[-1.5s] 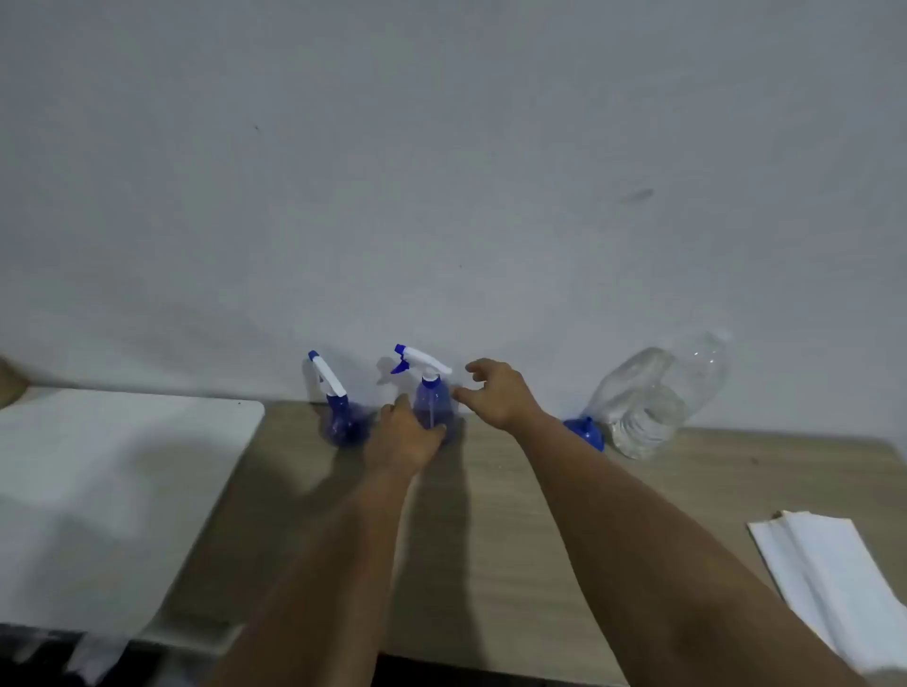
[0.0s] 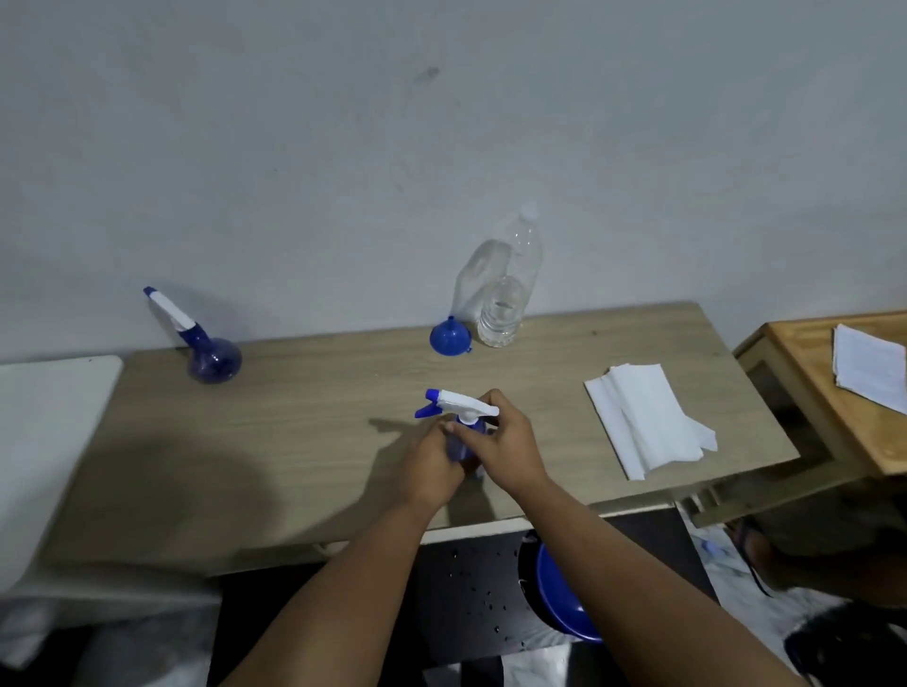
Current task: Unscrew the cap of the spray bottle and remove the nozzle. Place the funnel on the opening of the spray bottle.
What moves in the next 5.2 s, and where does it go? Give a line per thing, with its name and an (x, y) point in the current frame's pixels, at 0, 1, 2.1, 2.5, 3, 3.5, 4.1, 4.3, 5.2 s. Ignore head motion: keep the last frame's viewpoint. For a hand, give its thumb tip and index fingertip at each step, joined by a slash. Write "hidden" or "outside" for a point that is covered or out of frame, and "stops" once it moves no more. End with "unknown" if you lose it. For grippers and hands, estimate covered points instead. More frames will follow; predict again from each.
light blue translucent spray bottle: (461, 448) (460, 482) (459, 472) (457, 471) (448, 452) (420, 373) (410, 356) (413, 368) (443, 437)
white and blue spray nozzle with tube: (462, 405) (454, 432) (508, 295) (514, 433) (502, 456) stops
blue funnel: (451, 336) (451, 336) (451, 336) (451, 336) (451, 336) (442, 331) (439, 345) (441, 337) (434, 382)
left hand: (460, 464)/(462, 440) (466, 485)/(459, 475) (476, 494)/(457, 454) (469, 491)/(455, 450) (461, 471)/(449, 431) (431, 394)/(420, 365) (425, 375)/(412, 347) (424, 391)/(414, 358) (455, 450)/(438, 419)
right hand: (451, 427)/(476, 427) (446, 461)/(464, 434) (497, 329)/(514, 323) (517, 451)/(527, 449) (516, 431)/(534, 426) (437, 349)/(453, 320) (449, 355)/(453, 330) (436, 349)/(453, 318) (430, 419)/(458, 368)

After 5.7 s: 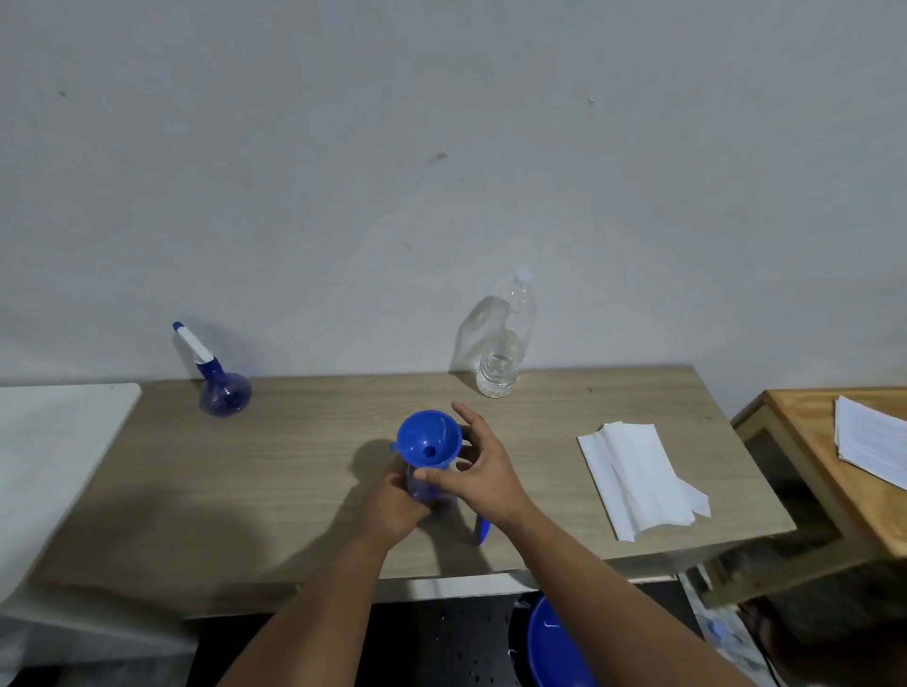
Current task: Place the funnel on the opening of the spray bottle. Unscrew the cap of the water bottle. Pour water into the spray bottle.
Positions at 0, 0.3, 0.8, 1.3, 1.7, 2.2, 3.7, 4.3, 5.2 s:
clear plastic water bottle: (507, 337) (507, 337) (508, 336) (530, 371) (548, 430) (547, 431) (547, 422) (550, 421) (579, 399)
white bottle cap: (524, 273) (524, 273) (524, 277) (558, 310) (577, 366) (577, 368) (607, 464) (601, 486) (591, 530)
left hand: (439, 509)/(433, 476) (391, 443)/(370, 412) (523, 340)/(504, 312) (570, 363)/(533, 326) (588, 422)/(558, 367) (592, 420)/(552, 377) (584, 419)/(547, 381) (594, 420)/(547, 366) (462, 424)/(420, 374)
right hand: (417, 476)/(449, 408) (500, 362)/(510, 352) (508, 291)/(526, 278) (541, 317)/(558, 322) (556, 371)/(576, 370) (557, 378)/(564, 362) (590, 464)/(596, 458) (544, 466)/(585, 426) (565, 367)/(600, 333)

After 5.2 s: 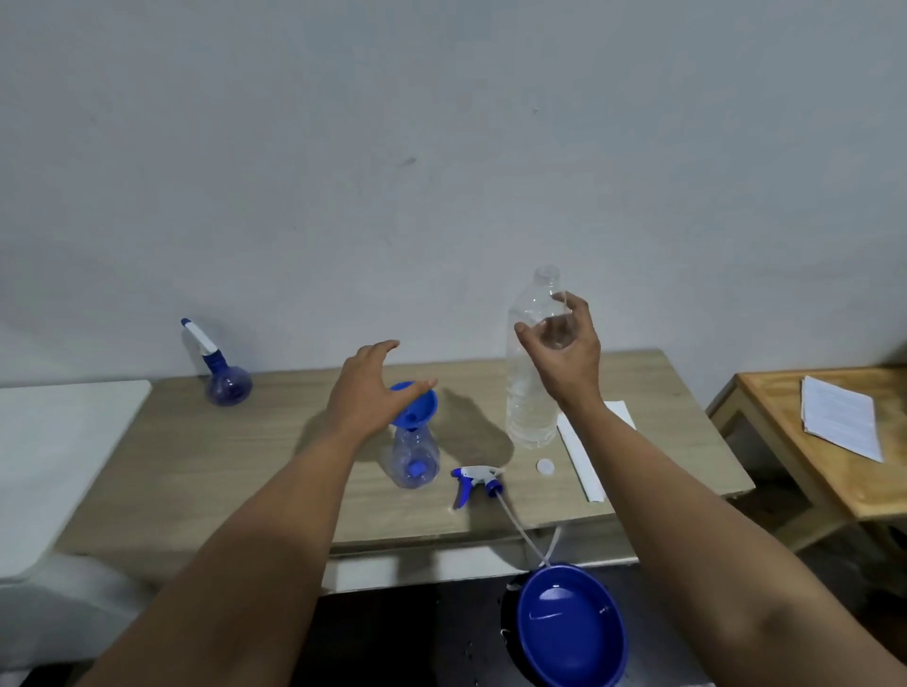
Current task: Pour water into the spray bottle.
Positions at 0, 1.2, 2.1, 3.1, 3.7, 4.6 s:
clear plastic water bottle: (537, 361) (517, 467) (519, 462) (518, 460) (524, 407) (510, 368)
left hand: (433, 380)/(398, 343) (428, 433)/(403, 391) (425, 433)/(405, 393) (425, 429)/(404, 392) stops
right hand: (519, 327)/(548, 298) (446, 426)/(461, 417) (447, 433)/(471, 423) (449, 433)/(472, 422) (500, 364)/(516, 340) (482, 353)/(528, 326)

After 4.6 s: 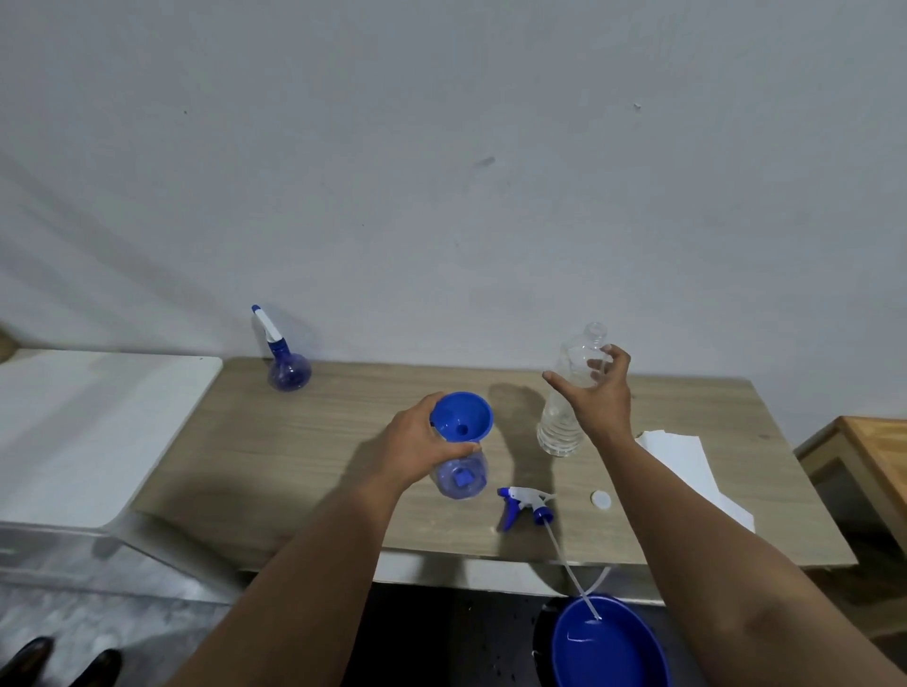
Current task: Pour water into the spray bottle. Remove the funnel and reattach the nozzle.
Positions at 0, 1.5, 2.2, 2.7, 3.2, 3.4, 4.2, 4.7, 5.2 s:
light blue translucent spray bottle: (461, 473) (462, 470) (455, 450) (455, 450) (461, 460) (460, 466) (458, 473) (456, 475) (457, 487)
white and blue spray nozzle with tube: (526, 499) (526, 499) (526, 499) (526, 499) (522, 498) (519, 501) (475, 368) (470, 389) (461, 439)
blue funnel: (462, 418) (446, 416) (498, 409) (495, 419) stops
left hand: (481, 450)/(458, 403) (475, 457)/(463, 455) (466, 461)/(467, 435) (467, 459)/(464, 428) (467, 468)/(468, 445) (470, 475)/(469, 452) (473, 482)/(465, 453) (471, 484)/(465, 459) (458, 482)/(463, 453)
right hand: (545, 374)/(599, 349) (445, 441)/(458, 406) (477, 419)/(513, 407) (492, 438)/(513, 414) (530, 513)/(556, 506) (534, 510)/(550, 508) (466, 382)/(466, 364) (457, 407)/(459, 398) (451, 461)/(468, 452)

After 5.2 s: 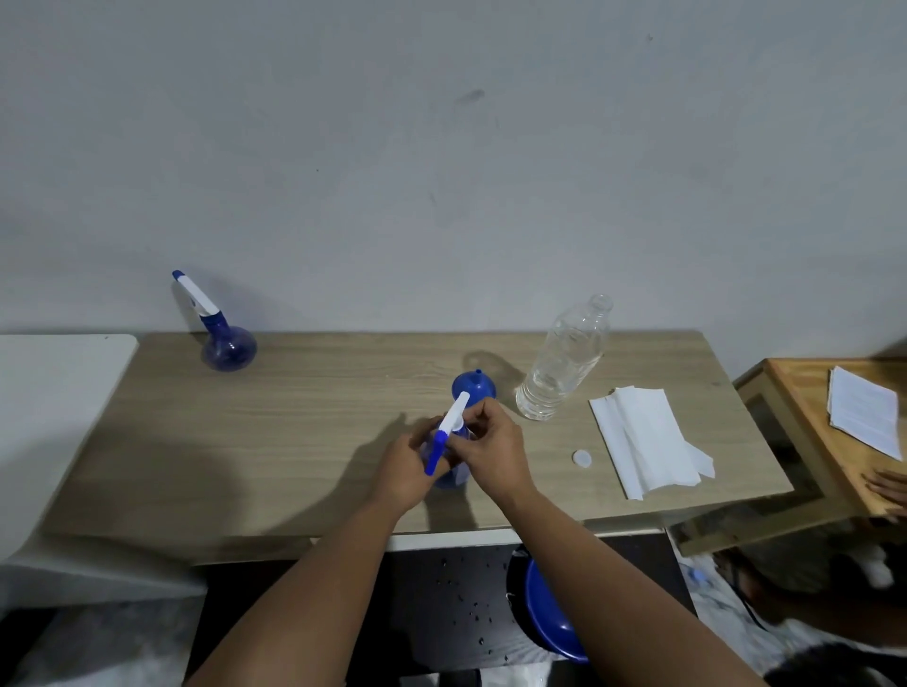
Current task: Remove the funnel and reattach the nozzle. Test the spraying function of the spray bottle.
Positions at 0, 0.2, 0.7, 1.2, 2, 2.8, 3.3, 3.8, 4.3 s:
light blue translucent spray bottle: (451, 466) (450, 467) (456, 468) (457, 470) (458, 471) (372, 491) (388, 552) (403, 583) (395, 596)
white and blue spray nozzle with tube: (452, 416) (451, 416) (453, 417) (454, 417) (456, 418) (347, 404) (318, 475) (333, 481) (325, 495)
left hand: (451, 461)/(454, 430) (439, 462)/(452, 432) (450, 461)/(454, 431) (458, 457)/(454, 438) (457, 460)/(450, 450) (301, 476)/(301, 497) (283, 501)/(251, 481) (280, 488)/(243, 457) (274, 494)/(237, 464)
right hand: (443, 440)/(461, 429) (457, 443)/(453, 412) (452, 440)/(467, 429) (450, 441)/(453, 418) (450, 443)/(448, 423) (346, 417)/(318, 409) (333, 482)/(313, 480) (344, 494)/(339, 497) (341, 506)/(337, 513)

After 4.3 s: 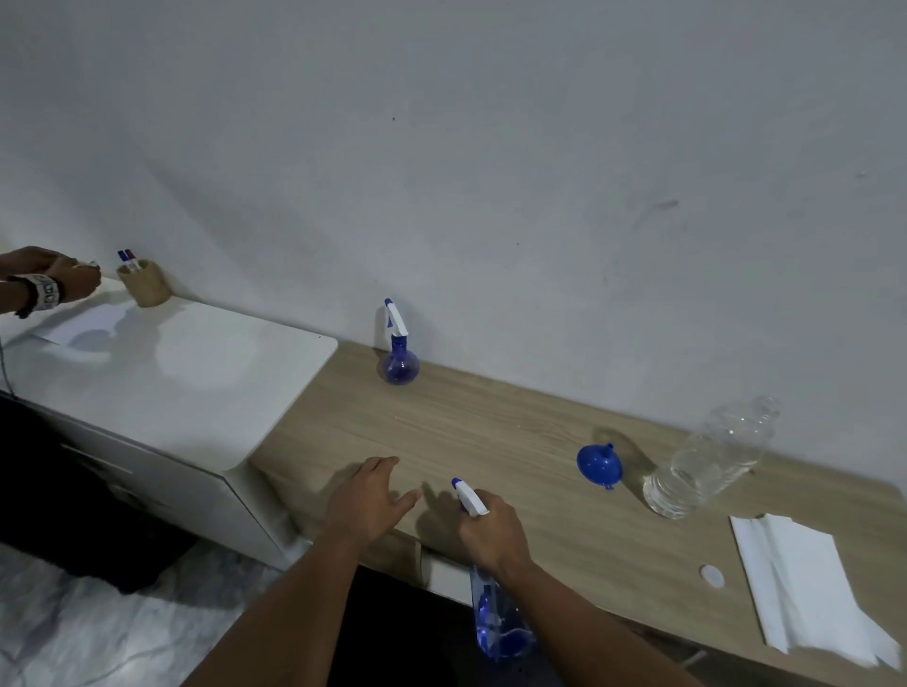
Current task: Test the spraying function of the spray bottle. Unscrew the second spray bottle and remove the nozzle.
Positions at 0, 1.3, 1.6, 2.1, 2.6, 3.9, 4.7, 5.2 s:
light blue translucent spray bottle: (500, 620) (485, 534) (448, 417) (456, 363) (447, 376) (458, 372) stops
white and blue spray nozzle with tube: (469, 497) (464, 422) (438, 332) (447, 301) (449, 321) stops
dark blue round spray bottle: (400, 363) (400, 363) (400, 363) (400, 363) (400, 363) (431, 425) (599, 563) (594, 560)
left hand: (419, 488)/(395, 455) (442, 488)/(418, 456) (461, 441)/(447, 402) (466, 372)/(452, 349) (436, 378)/(434, 373) (436, 437)/(434, 419) (595, 557)/(606, 553) (598, 569)/(603, 548)
right hand: (467, 520)/(463, 525) (457, 440)/(467, 441) (427, 353)/(430, 343) (445, 335)/(453, 327) (449, 354)/(466, 341) (418, 402)/(432, 395) (603, 542)/(631, 549) (607, 547)/(615, 531)

